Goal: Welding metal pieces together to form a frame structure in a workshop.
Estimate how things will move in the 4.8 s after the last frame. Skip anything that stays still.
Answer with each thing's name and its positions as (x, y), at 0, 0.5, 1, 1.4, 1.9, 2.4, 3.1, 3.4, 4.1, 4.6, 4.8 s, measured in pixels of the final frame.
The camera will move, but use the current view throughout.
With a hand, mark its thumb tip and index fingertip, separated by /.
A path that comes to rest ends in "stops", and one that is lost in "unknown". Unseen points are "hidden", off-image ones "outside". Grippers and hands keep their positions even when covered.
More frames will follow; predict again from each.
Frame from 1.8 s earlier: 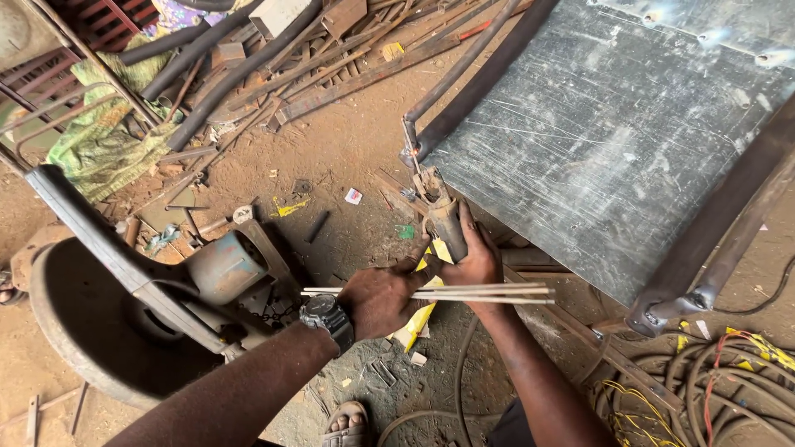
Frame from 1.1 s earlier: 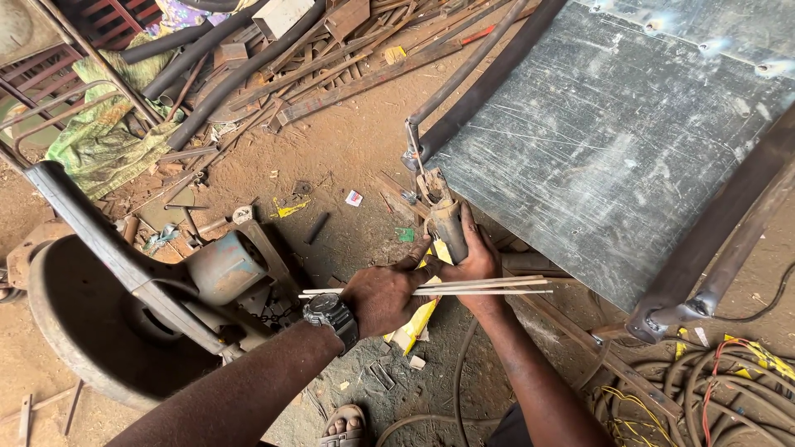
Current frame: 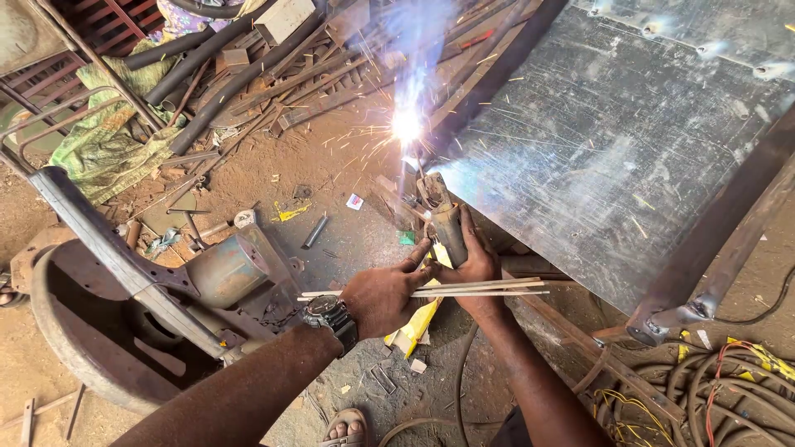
welding electrode holder with rod: (445, 223) (449, 224) (448, 224) (447, 223) (451, 222) (449, 223) (449, 221) (450, 220) (452, 219) (459, 216) (458, 218)
left hand: (424, 301)/(437, 265) (425, 301)/(429, 271) (424, 301)/(431, 268) (429, 300)/(436, 263) (423, 302)/(430, 269) (425, 302)/(440, 263) (421, 301)/(435, 263) (427, 298)/(440, 260) (427, 298)/(438, 259) (433, 295)/(441, 255) (439, 294)/(441, 258)
right hand: (421, 263)/(469, 205) (422, 264)/(471, 207) (421, 261)/(469, 206) (421, 263)/(469, 205) (425, 261)/(472, 205) (421, 263)/(472, 203) (431, 258)/(473, 205) (428, 257)/(474, 202) (429, 257)/(473, 203) stops

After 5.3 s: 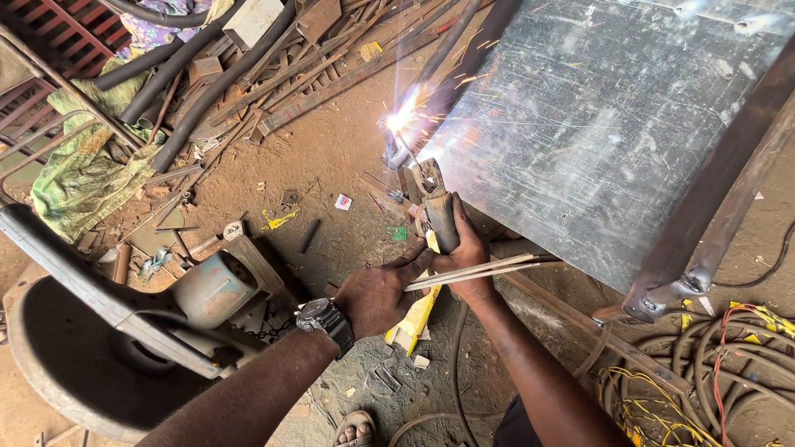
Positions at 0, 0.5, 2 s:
welding electrode holder with rod: (439, 211) (461, 218) (463, 220)
left hand: (423, 293)/(427, 251) (422, 286)/(425, 244) (410, 283)/(413, 248)
right hand: (428, 252)/(458, 194) (452, 231)/(451, 211) (459, 226)/(447, 232)

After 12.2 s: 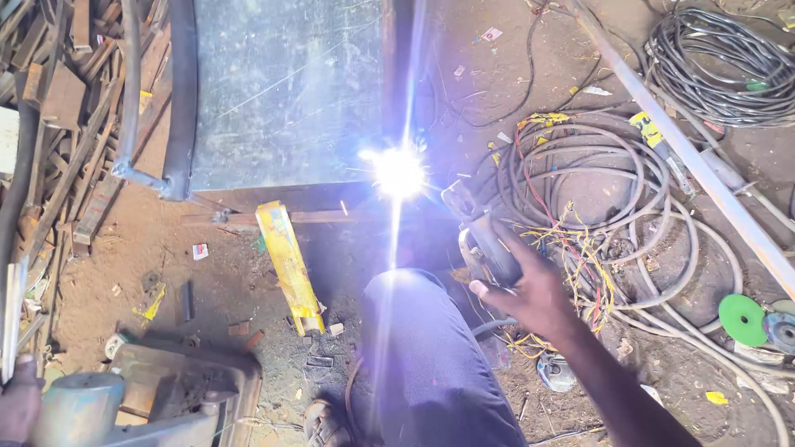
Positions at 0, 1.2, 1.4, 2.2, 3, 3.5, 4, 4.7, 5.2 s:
welding electrode holder with rod: (484, 243) (484, 232) (483, 231) (485, 230) (490, 226) (485, 228) stops
left hand: (15, 351)/(16, 357) (34, 350)/(34, 367) stops

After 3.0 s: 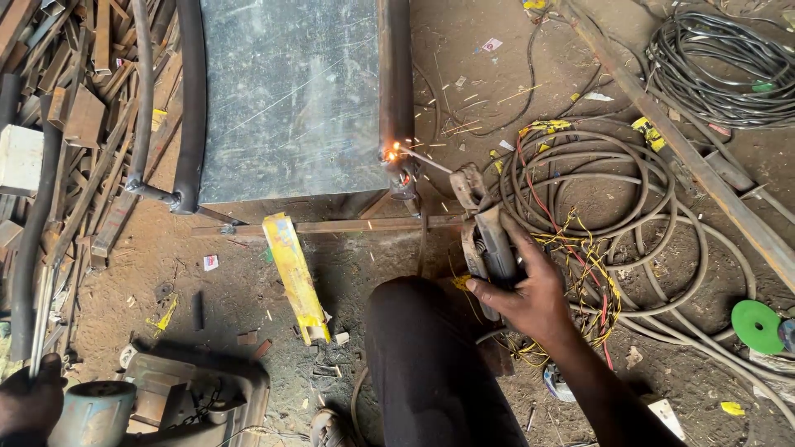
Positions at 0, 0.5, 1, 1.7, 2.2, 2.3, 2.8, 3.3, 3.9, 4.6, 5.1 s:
welding electrode holder with rod: (488, 232) (484, 235) (481, 234) (483, 234) (480, 236) (480, 236) (465, 243) (484, 240) (473, 239) stops
right hand: (472, 285)/(506, 216) (468, 285)/(498, 216) (465, 284)/(497, 214) (467, 286)/(499, 215) (465, 286)/(495, 215) (465, 286)/(495, 215) (467, 284)/(483, 234) (469, 280)/(501, 211) (454, 285)/(489, 213) (453, 288)/(482, 214) (455, 284)/(491, 213)

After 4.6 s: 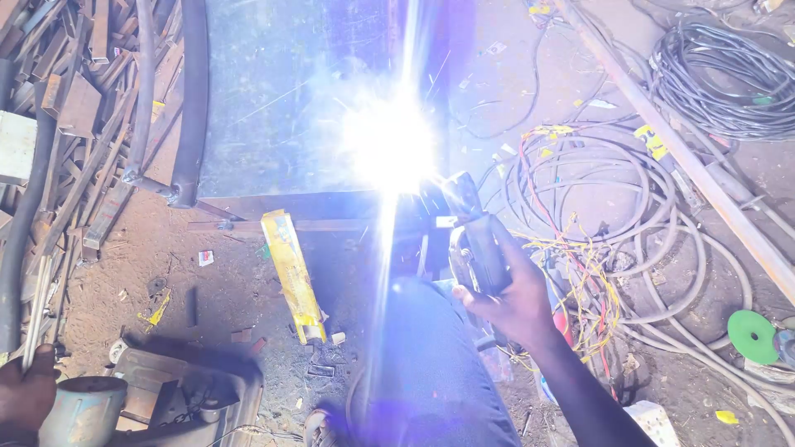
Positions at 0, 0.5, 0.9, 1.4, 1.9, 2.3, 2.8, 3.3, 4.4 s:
right hand: (458, 291)/(489, 218) (460, 287)/(498, 217) (456, 288)/(494, 217) (455, 287)/(492, 216) (457, 288)/(489, 216) (457, 290)/(494, 219) (454, 288)/(490, 216) (460, 283)/(499, 214) (488, 264)/(500, 218)

